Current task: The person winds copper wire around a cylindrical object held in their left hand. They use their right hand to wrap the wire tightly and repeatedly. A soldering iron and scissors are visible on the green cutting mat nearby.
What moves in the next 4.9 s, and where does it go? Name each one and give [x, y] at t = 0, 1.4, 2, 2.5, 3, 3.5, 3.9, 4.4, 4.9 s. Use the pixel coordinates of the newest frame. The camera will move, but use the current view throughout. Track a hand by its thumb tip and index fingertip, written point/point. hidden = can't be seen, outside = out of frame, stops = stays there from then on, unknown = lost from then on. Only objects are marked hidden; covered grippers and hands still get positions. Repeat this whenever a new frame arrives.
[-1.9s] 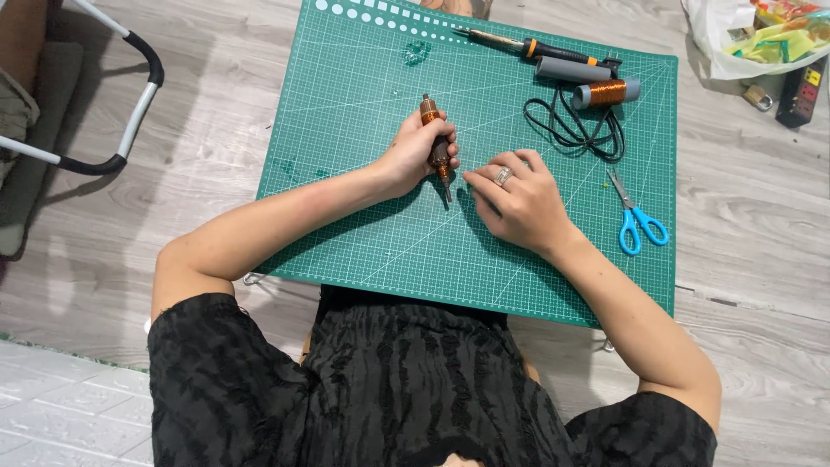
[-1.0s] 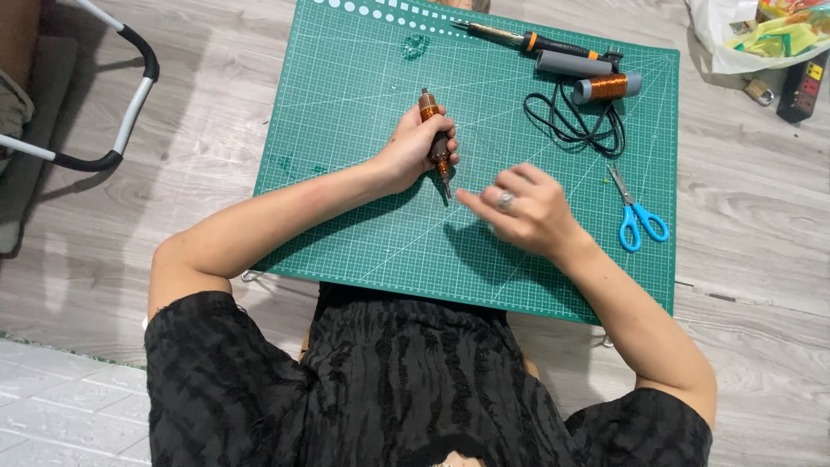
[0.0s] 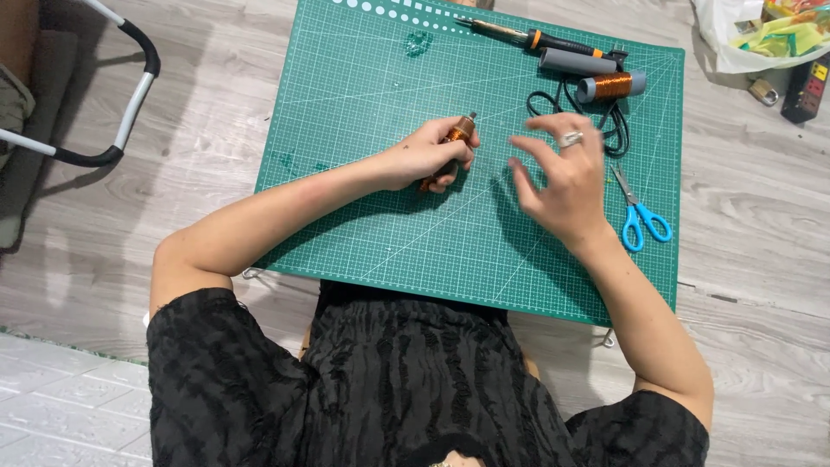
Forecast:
motor armature wound with copper wire: [450, 153] [327, 97] [343, 143] [351, 140] [339, 113] [336, 113] [314, 97] [258, 51] [289, 86]
left hand: [466, 152]/[474, 144] [351, 85]/[353, 73] [356, 159]/[392, 153] [386, 161]/[381, 154] [376, 136]/[365, 128] [371, 141]/[364, 125] [345, 127]/[347, 111] [303, 34]/[274, 62] [308, 17]/[289, 88]
right hand: [516, 154]/[511, 143] [585, 113]/[591, 145] [618, 151]/[617, 145] [646, 115]/[630, 123] [626, 117]/[620, 105] [563, 171]/[612, 62] [602, 164]/[588, 109] [554, 161]/[546, 168] [584, 127]/[580, 110]

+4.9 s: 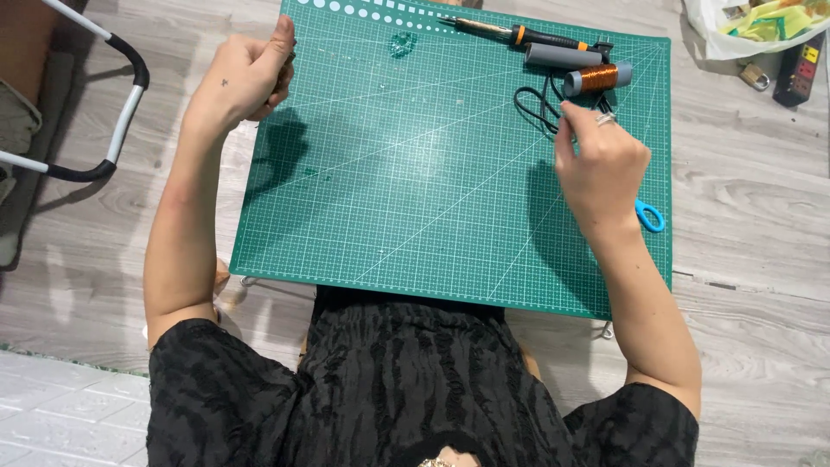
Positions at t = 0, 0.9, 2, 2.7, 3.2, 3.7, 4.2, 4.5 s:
motor armature wound with copper wire: [275, 91] hidden hidden [292, 22] [285, 28] [445, 136] [439, 139] [439, 140]
left hand: [290, 20]/[275, 92] [340, 63]/[302, 124] [310, 30]/[283, 100] [314, 8]/[309, 23] outside/[298, 14] [467, 140]/[462, 145] [463, 139]/[450, 150] [463, 140]/[455, 147]
right hand: [573, 120]/[568, 103] [680, 124]/[708, 83] [575, 118]/[581, 143] [582, 139]/[621, 69] [585, 145]/[615, 79] [500, 160]/[501, 126] [490, 156]/[485, 156] [492, 156]/[485, 156]

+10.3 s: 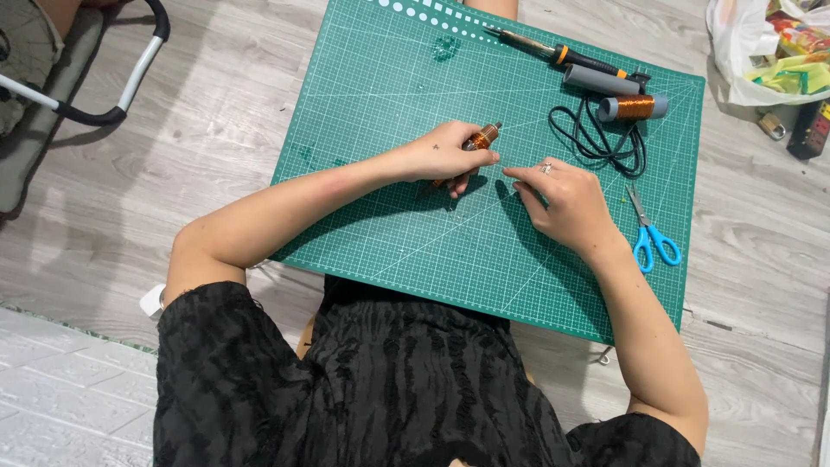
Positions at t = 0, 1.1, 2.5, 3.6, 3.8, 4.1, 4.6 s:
motor armature wound with copper wire: [471, 148] [469, 147] [470, 146] [471, 162] [481, 159] [493, 198] [492, 189]
left hand: [489, 155]/[480, 162] [490, 154]/[479, 161] [494, 149]/[481, 160] [495, 146]/[488, 158] [506, 154]/[497, 165] [511, 220]/[518, 191] [509, 213]/[512, 179]
right hand: [519, 180]/[511, 175] [518, 179]/[511, 174] [535, 174]/[510, 161] [541, 182]/[517, 182] [542, 180]/[517, 182] [542, 177]/[522, 176] [537, 161]/[523, 159]

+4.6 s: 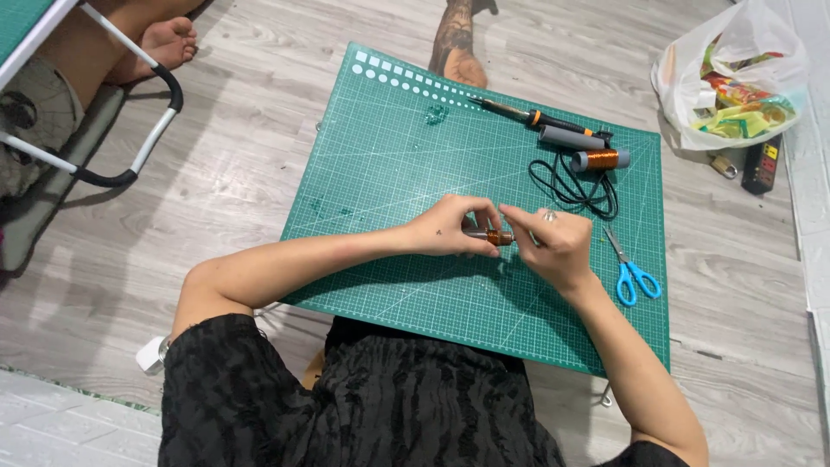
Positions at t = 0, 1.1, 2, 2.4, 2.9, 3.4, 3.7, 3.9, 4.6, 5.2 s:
motor armature wound with copper wire: [479, 235] [473, 195] [483, 221] [484, 228] [485, 233] [479, 211] [475, 201] [476, 202] [484, 221] [483, 229]
left hand: [495, 255]/[496, 225] [489, 209]/[482, 182] [498, 236]/[504, 210] [496, 242]/[503, 218] [493, 245]/[502, 215] [496, 224]/[494, 190] [495, 214]/[490, 185] [495, 216]/[490, 185] [500, 235]/[500, 205] [495, 240]/[496, 212]
right hand: [515, 209]/[502, 207] [511, 218]/[499, 211] [520, 224]/[508, 217] [523, 223]/[510, 212] [512, 221]/[509, 226] [521, 218]/[506, 216] [530, 214]/[505, 212] [535, 215]/[506, 215] [526, 227]/[511, 220] [513, 215]/[512, 222]

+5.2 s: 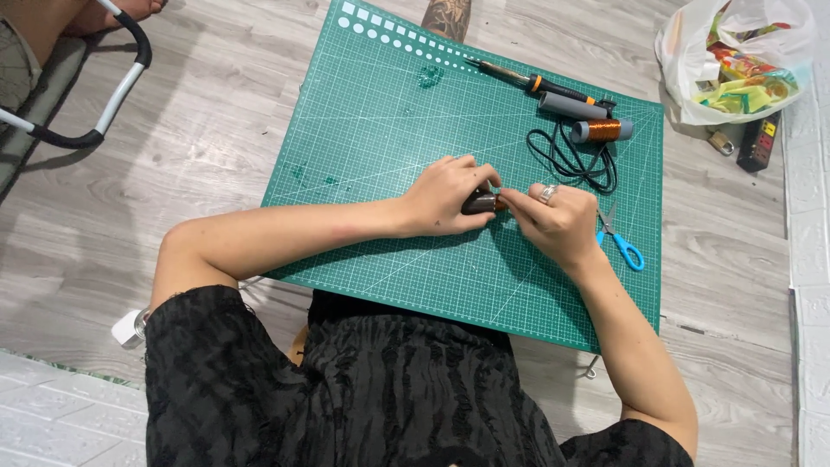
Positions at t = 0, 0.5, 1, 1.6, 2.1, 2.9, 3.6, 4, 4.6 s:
motor armature wound with copper wire: [479, 202] [476, 181] [484, 183] [492, 210] [481, 192] [496, 207] [486, 187] [483, 176] [493, 203]
left hand: [490, 214]/[493, 185] [490, 187]/[491, 170] [498, 192]/[507, 171] [499, 222]/[503, 196] [494, 202]/[479, 182] [500, 217]/[500, 195] [494, 199]/[491, 177] [495, 186]/[491, 168] [502, 218]/[504, 191]

